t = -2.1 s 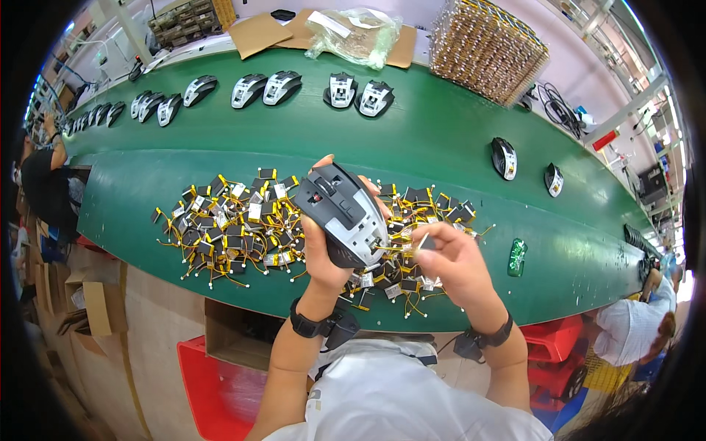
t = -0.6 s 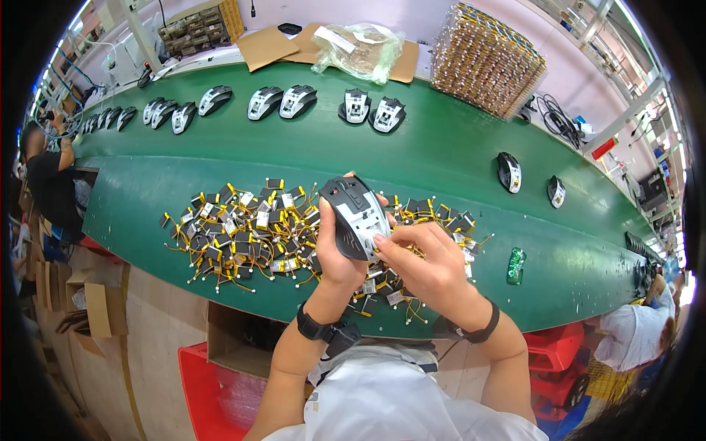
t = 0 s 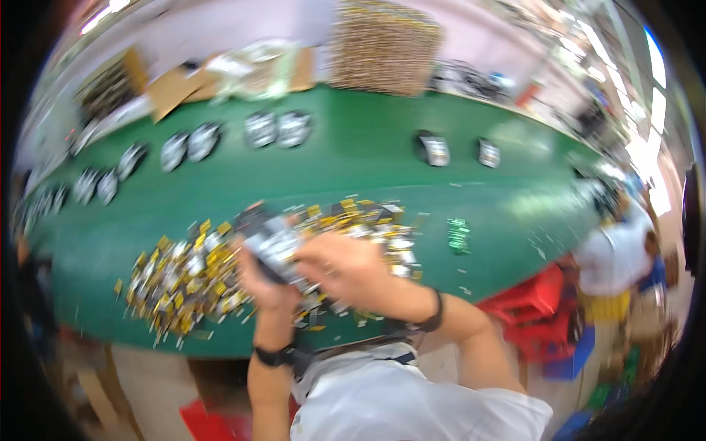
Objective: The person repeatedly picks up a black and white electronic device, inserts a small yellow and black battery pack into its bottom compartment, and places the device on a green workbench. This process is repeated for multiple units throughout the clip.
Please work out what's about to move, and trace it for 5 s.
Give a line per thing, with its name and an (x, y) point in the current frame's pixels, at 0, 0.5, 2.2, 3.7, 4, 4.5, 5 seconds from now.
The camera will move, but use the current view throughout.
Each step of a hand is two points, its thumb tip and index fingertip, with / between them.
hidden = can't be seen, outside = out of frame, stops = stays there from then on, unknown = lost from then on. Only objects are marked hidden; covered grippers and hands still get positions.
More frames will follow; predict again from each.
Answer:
black and white computer mouse: (270, 245) (277, 252) (297, 246) (414, 138) stops
black and white computer mouse: (293, 129) (293, 129) (293, 129) (325, 127) (348, 145) (284, 234) (299, 219)
left hand: (231, 244)/(260, 209) (225, 246)/(253, 217) (267, 237)/(299, 205) (295, 223)/(283, 209) (285, 223)/(279, 211) (243, 223)/(260, 193) (259, 231)/(281, 182)
right hand: (304, 273)/(305, 257) (295, 280)/(286, 264) (330, 274)/(311, 235) (319, 132)/(329, 105) (341, 146)/(339, 128) (347, 178)/(342, 166) (356, 210)/(353, 204)

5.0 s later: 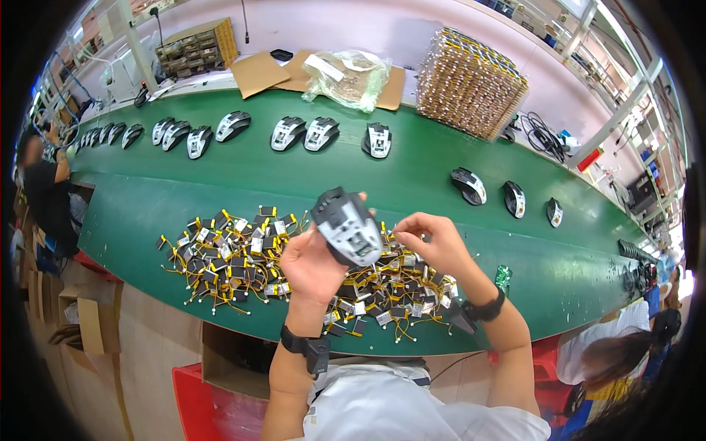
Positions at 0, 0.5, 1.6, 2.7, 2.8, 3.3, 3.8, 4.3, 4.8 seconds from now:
black and white computer mouse: (347, 227) (373, 259) (354, 249) (339, 249) (340, 249) (342, 252) (347, 247) (332, 244) (326, 244)
small yellow and black battery pack: hidden hidden hidden hidden hidden hidden (397, 242) (360, 271) (354, 276)
left hand: (311, 229)/(342, 193) (334, 238)/(368, 204) (325, 233)/(355, 209) (302, 238)/(333, 200) (300, 241)/(332, 200) (311, 255)/(335, 202) (314, 234)/(342, 201) (299, 236)/(323, 199) (294, 246)/(314, 198)
right hand: (400, 237)/(399, 230) (402, 276)/(403, 268) (388, 292)/(376, 272) (371, 284)/(366, 279) (369, 286)/(361, 286) (367, 283)/(362, 293) (402, 250)/(394, 232) (364, 272)/(367, 262) (367, 275)/(361, 265)

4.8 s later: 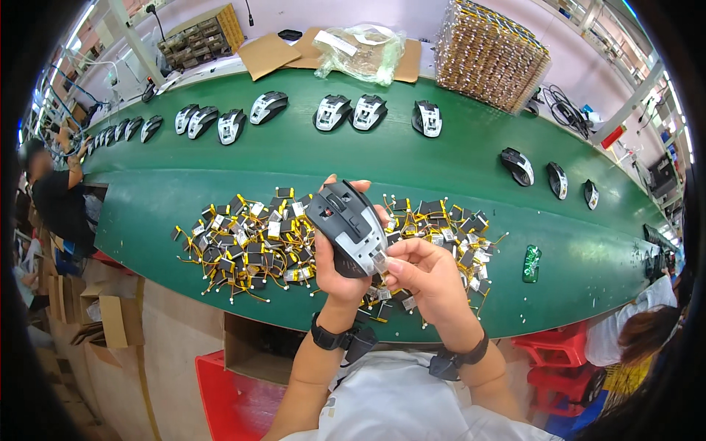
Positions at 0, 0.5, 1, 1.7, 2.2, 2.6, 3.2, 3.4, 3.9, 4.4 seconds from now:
black and white computer mouse: (347, 228) (363, 227) (368, 226) (347, 221) (352, 223) (356, 225) (401, 221) (486, 155) (507, 174) (507, 174)
black and white computer mouse: (427, 118) (427, 118) (427, 118) (427, 118) (427, 118) (427, 118) (427, 118) (427, 118) (451, 115) (333, 218)
small yellow and black battery pack: (379, 261) (381, 258) (380, 251) (367, 238) (377, 243) (375, 248) hidden hidden hidden hidden
left hand: (312, 232)/(332, 177) (320, 219)/(348, 177) (333, 207)/(367, 180) (315, 213)/(345, 189) (326, 212)/(350, 183) (325, 211)/(356, 181) (364, 228)/(380, 187) (381, 219)/(383, 188) (357, 206)/(362, 187) (301, 213)/(343, 185)
right hand: (393, 260)/(386, 250) (387, 269)/(389, 254) (385, 254)/(393, 244) (383, 276)/(377, 241) (392, 270)/(381, 238) (398, 279)/(380, 254) (390, 250)/(408, 187) (475, 156)/(493, 144) (436, 125)/(451, 103) (384, 175)/(380, 160)

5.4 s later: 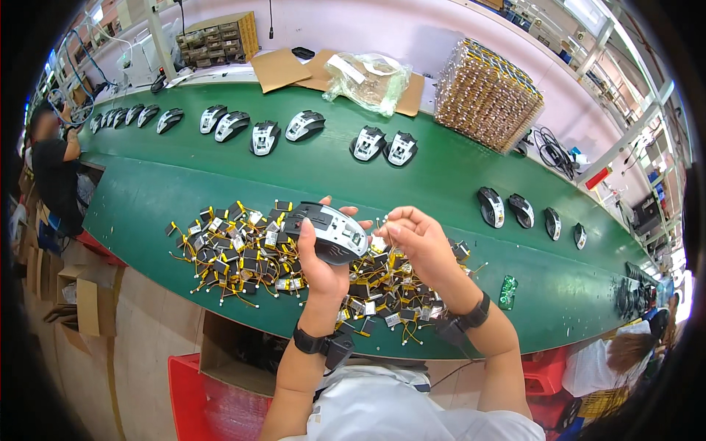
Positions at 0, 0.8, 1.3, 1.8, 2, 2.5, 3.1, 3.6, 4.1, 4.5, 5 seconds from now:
black and white computer mouse: (329, 232) (359, 242) (368, 247) (364, 245) (371, 247) (372, 256) (379, 259) (379, 252) (368, 245) (362, 244) (369, 247)
small yellow and black battery pack: (385, 228) hidden hidden hidden hidden hidden hidden (429, 257) (388, 266) (378, 269) (380, 276)
left hand: (300, 222)/(333, 200) (322, 226)/(360, 201) (331, 220)/(368, 205) (330, 225)/(368, 212) (332, 229)/(372, 204) (336, 266)/(365, 204) (347, 273)/(373, 209) (340, 245)/(373, 206) (329, 224)/(371, 210) (325, 224)/(367, 210) (333, 224)/(381, 215)
right hand: (393, 226)/(388, 217) (394, 270)/(394, 261) (403, 287)/(397, 274) (392, 289)/(384, 269) (403, 284)/(404, 269) (390, 290)/(378, 297) (391, 290)/(378, 297) (432, 264)/(434, 241) (395, 279)/(392, 262) (390, 289)/(385, 273) (392, 301)/(385, 284)

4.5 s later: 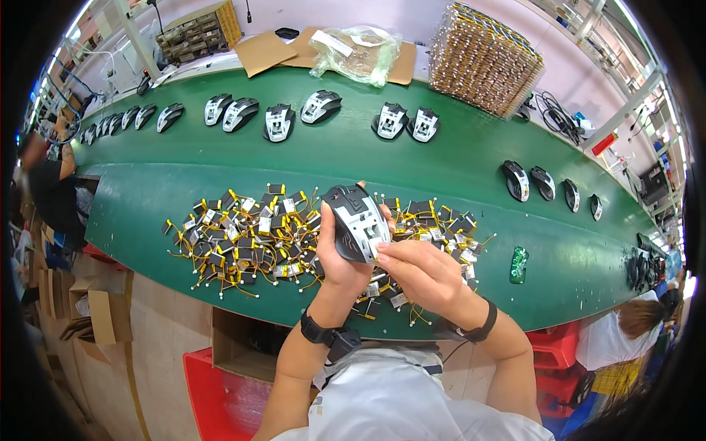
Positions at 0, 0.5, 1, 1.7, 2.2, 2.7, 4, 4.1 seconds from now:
black and white computer mouse: (356, 223) (362, 226) (373, 229) (355, 223) (333, 220) (339, 223) (349, 221) (348, 220)
small yellow and black battery pack: (378, 249) (381, 256) (391, 257) (379, 245) (357, 233) (365, 247) stops
left hand: (318, 204)/(363, 185) (326, 203)/(378, 189) (339, 206)/(379, 190) (314, 206)/(363, 181) (293, 215)/(333, 183) (294, 220)/(339, 176) (309, 204)/(360, 180) (307, 205)/(360, 180)
right hand: (393, 270)/(386, 254) (396, 284)/(385, 266) (397, 272)/(399, 259) (389, 260)/(390, 243) (367, 277)/(360, 242) (373, 263)/(375, 249) (389, 265)/(371, 251) (389, 265)/(370, 251)

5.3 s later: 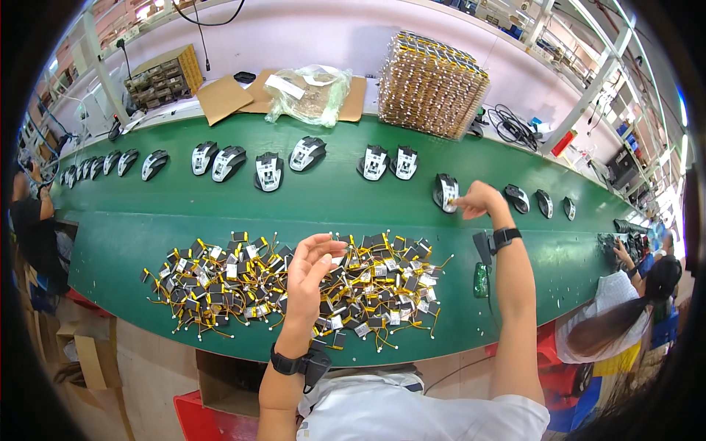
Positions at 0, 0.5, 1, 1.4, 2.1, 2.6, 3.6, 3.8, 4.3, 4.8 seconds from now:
black and white computer mouse: (405, 162) (410, 171) (289, 257) (285, 256) (295, 267) (309, 268) (316, 269) (313, 267) (314, 266) (305, 264)
small yellow and black battery pack: hidden hidden hidden (342, 257) (351, 279) hidden hidden hidden hidden hidden
left hand: (326, 257)/(327, 237) (315, 256)/(317, 237) (270, 254)/(293, 225) (265, 248)/(291, 226) (296, 285)/(303, 222) (278, 256)/(307, 221) (289, 250)/(323, 236) (285, 251)/(318, 237) (286, 252)/(321, 241) (277, 251)/(317, 245)
right hand: (452, 198)/(462, 204) (400, 171)/(405, 150) (351, 241)/(348, 220) (354, 255)/(350, 243) (351, 278)/(352, 278) (355, 298)/(348, 286) (359, 300)/(351, 289) (354, 304)/(348, 291) (358, 301)/(350, 289) (345, 302)/(334, 288)

